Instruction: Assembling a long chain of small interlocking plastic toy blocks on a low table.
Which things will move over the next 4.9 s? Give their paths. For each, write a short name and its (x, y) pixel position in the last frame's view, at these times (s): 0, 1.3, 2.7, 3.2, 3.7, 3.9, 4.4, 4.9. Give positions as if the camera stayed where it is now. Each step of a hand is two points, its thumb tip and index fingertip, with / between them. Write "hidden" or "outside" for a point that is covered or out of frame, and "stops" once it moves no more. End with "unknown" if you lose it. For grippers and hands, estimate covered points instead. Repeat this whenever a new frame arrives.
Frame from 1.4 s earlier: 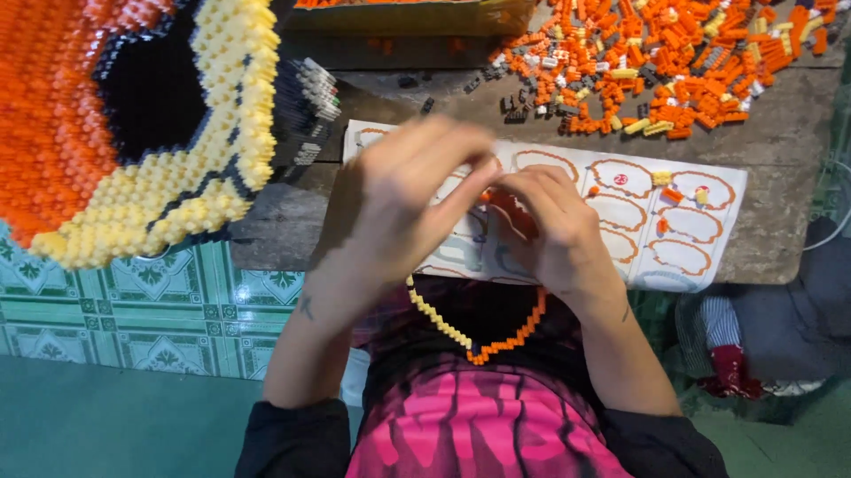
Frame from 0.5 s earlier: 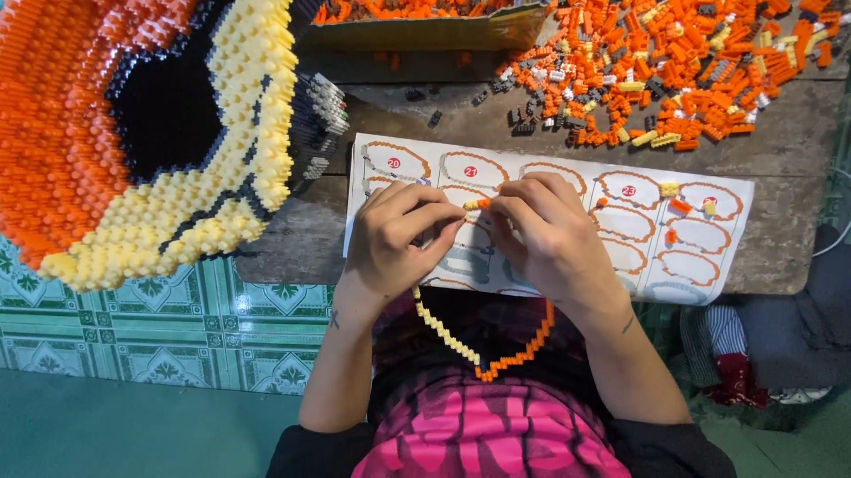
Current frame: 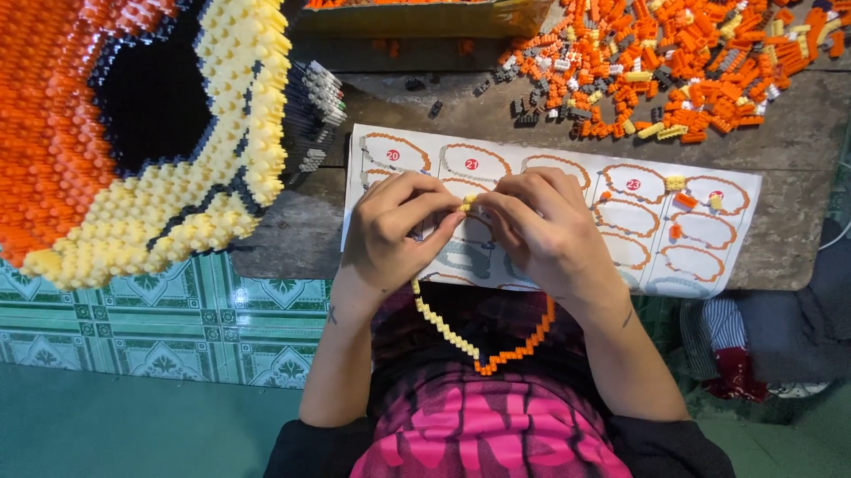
orange and yellow block chain: (499, 358) (497, 362) (500, 361) (499, 365) (488, 374) (496, 366) (493, 359) (492, 359)
small yellow block: (715, 203) (715, 203) (715, 203) hidden hidden hidden (460, 225) (457, 219)
left hand: (459, 211)/(460, 210) (461, 212)/(463, 205) (593, 226)/(605, 215) (752, 202)/(735, 205) (701, 301)/(662, 257) (507, 281)/(501, 270) (453, 224)/(456, 218) (446, 221)/(453, 216)
right hand: (491, 200)/(476, 189) (490, 209)/(473, 199) (491, 235)/(479, 201) (480, 214)/(478, 209) (473, 215)/(470, 209) (478, 219)/(468, 203) (474, 205)/(464, 196) (482, 207)/(462, 190)

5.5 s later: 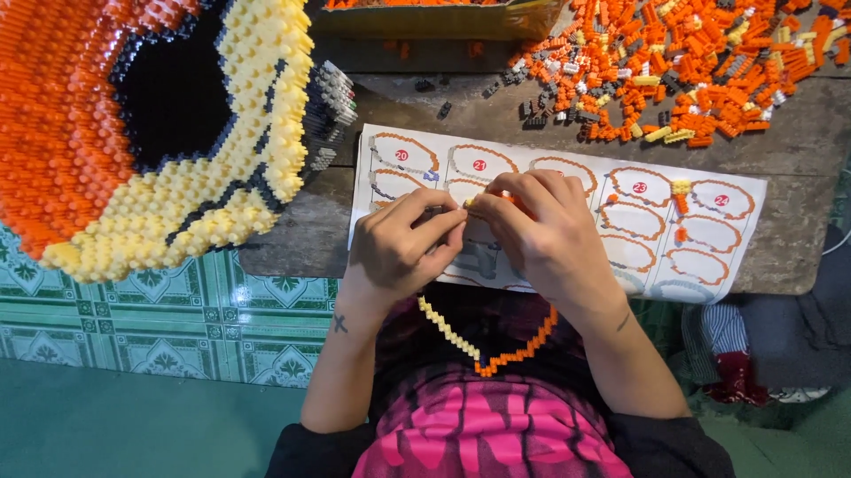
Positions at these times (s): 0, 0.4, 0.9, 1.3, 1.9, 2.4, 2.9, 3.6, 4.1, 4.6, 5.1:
orange and yellow block chain: (501, 361) (502, 357) (501, 359) (500, 359) (501, 361) (502, 362) (501, 360) (500, 361) (500, 362) (515, 363) (520, 364)
left hand: (458, 217)/(462, 216) (460, 211)/(462, 212) (463, 212)/(463, 211) (462, 215)/(462, 213) (461, 213)/(463, 214) (462, 214)/(462, 214) (460, 213)/(466, 214) (462, 214)/(468, 215) (464, 212)/(466, 210) (468, 216)/(470, 212) (673, 215)/(666, 211)
right hand: (485, 204)/(471, 191) (488, 199)/(474, 190) (486, 201)/(473, 191) (489, 205)/(478, 195) (492, 206)/(479, 200) (490, 207)/(478, 203) (490, 206)/(476, 202) (490, 206)/(475, 200) (488, 206)/(474, 200) (487, 209)/(482, 200) (492, 223)/(487, 207)

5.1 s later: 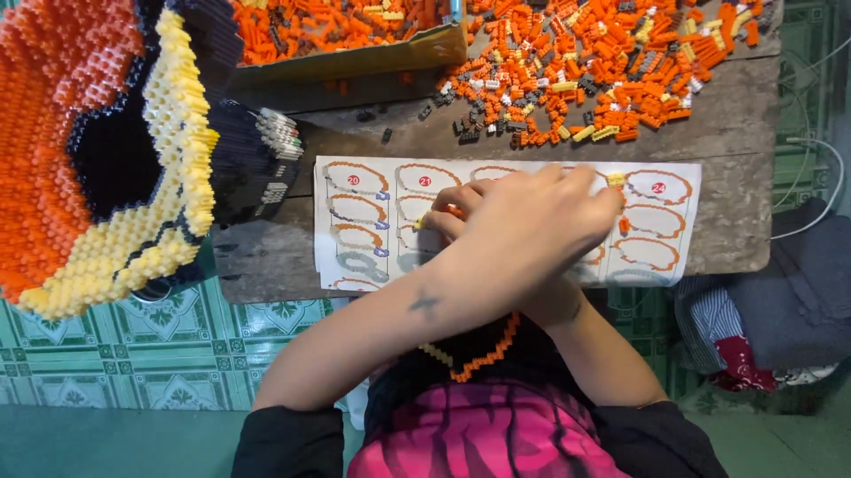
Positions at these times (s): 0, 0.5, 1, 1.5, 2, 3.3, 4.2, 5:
orange and yellow block chain: (477, 364) (476, 364) (465, 361) (455, 357) stops
small yellow block: (616, 182) (508, 185) (381, 188) (361, 207) (413, 220) (410, 223) stops
left hand: (585, 206)/(580, 203) (607, 168)/(606, 172) (383, 202)/(375, 180) (361, 216)/(353, 202) (408, 233)/(406, 230) (404, 240)/(404, 237) stops
right hand: (439, 233)/(431, 219) (431, 235)/(426, 220) (431, 231)/(420, 213) (428, 221)/(421, 205) (434, 211)/(424, 190) (435, 219)/(417, 217) (431, 218)/(418, 222) (433, 221)/(415, 224)

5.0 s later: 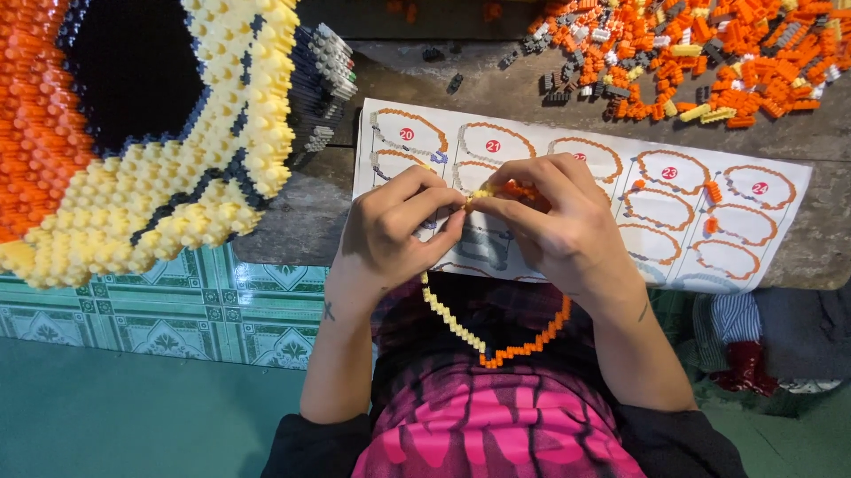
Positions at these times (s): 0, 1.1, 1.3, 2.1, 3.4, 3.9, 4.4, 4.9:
small yellow block: (427, 166) (427, 166) (427, 166) (423, 167) (442, 186) stops
left hand: (461, 206)/(463, 209) (465, 208)/(464, 209) (465, 208)/(464, 210) (414, 170)/(435, 155) (452, 183)/(449, 177) (452, 195)/(448, 190) (448, 194)/(453, 131) (450, 195)/(456, 138)

